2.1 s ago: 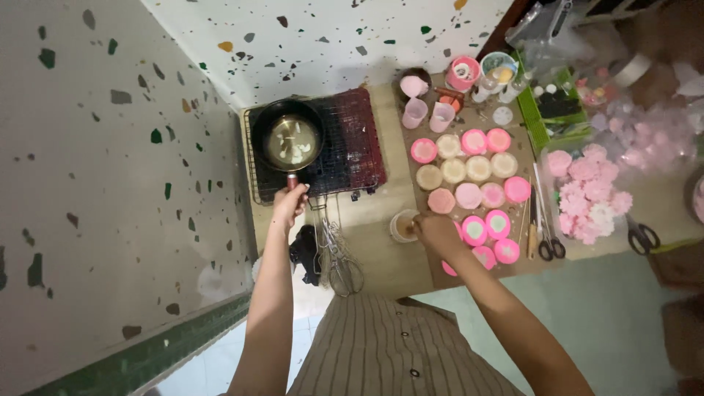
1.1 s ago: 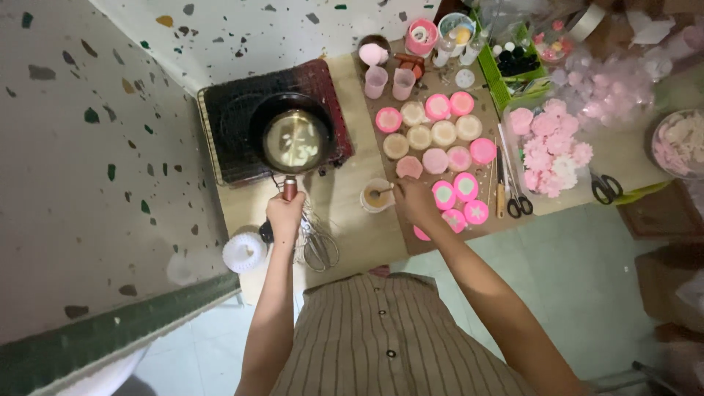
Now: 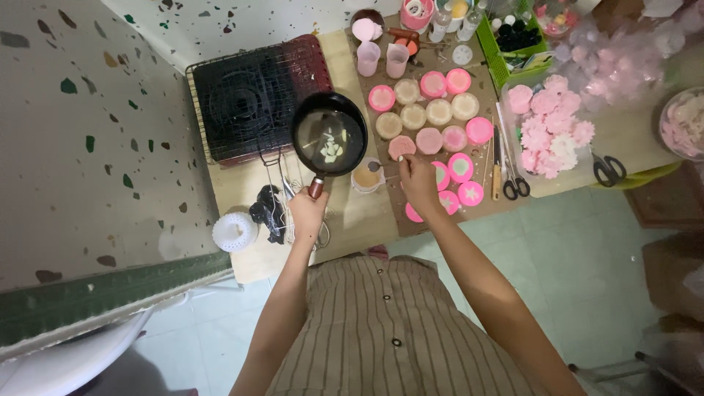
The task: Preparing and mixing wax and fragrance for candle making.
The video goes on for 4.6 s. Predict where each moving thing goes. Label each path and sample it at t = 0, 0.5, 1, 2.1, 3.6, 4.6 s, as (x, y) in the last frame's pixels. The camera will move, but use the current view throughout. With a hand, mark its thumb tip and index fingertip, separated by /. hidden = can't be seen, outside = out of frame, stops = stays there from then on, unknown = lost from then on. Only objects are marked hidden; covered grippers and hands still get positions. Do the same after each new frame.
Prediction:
black saucepan with wooden handle: (329, 134) (336, 142) (340, 147) (342, 149) (348, 151) (334, 143)
right hand: (401, 158)/(401, 158) (403, 159)/(402, 158) (404, 160)/(403, 159) (403, 165)/(404, 160) (404, 169)/(404, 163) (391, 179)/(391, 169)

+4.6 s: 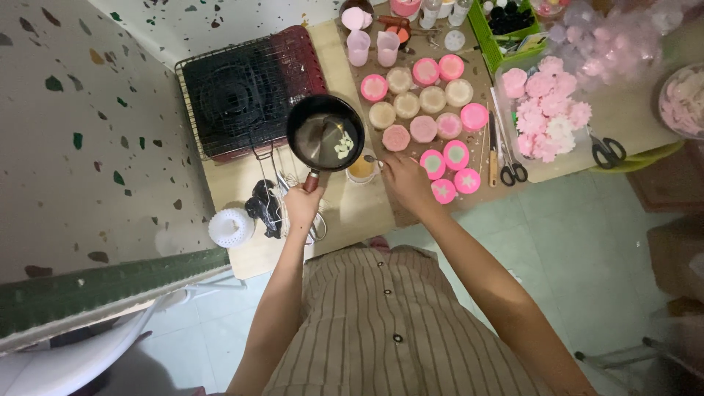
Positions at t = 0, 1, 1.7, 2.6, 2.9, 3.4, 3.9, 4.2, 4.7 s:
black saucepan with wooden handle: (326, 133) (247, 95) (226, 89) (227, 92) stops
small metal stirring spoon: (375, 160) (356, 164) hidden hidden hidden hidden hidden hidden hidden
left hand: (321, 187)/(314, 191) (262, 150)/(263, 157) (246, 140)/(242, 144) (246, 152)/(236, 148) (250, 152)/(239, 148) (253, 154)/(233, 149) (308, 176)/(307, 172) (306, 184)/(313, 190) (303, 182)/(314, 191)
right hand: (384, 166)/(383, 157) (361, 162)/(364, 160) stops

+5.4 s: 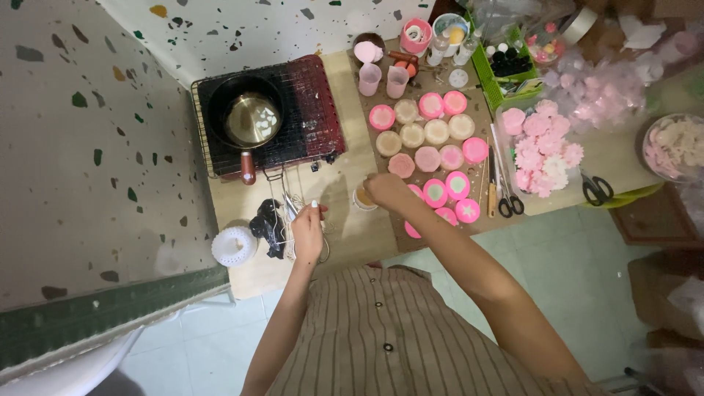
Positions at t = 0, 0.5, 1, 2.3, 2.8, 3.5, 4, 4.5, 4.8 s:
translucent plastic mixing cup: (364, 197) (364, 197) (369, 193) (504, 158) (529, 153) (464, 163) (396, 151) stops
small metal stirring spoon: hidden hidden (370, 195) hidden hidden (475, 168) (403, 143) stops
left hand: (313, 203)/(324, 210) (359, 224)/(343, 195) (372, 202)/(362, 183) (440, 173)/(450, 105) (443, 158)/(477, 125) (441, 178)/(436, 112) (403, 183)/(382, 138) (404, 184)/(382, 139) (409, 181)/(386, 138)

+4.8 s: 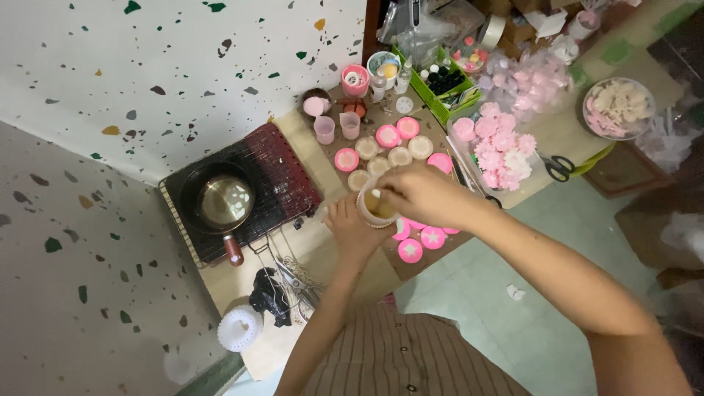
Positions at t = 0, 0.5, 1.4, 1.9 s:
translucent plastic mixing cup: (378, 204) (387, 201) (396, 202) (407, 201)
small metal stirring spoon: (377, 206) (381, 197) (395, 195) (416, 200)
left hand: (393, 224)/(361, 193) (402, 223)/(369, 189) (411, 226)/(380, 190) (421, 233)/(393, 192)
right hand: (385, 195)/(381, 190) (393, 190)/(390, 184) (404, 191)/(400, 184) (423, 203)/(415, 197)

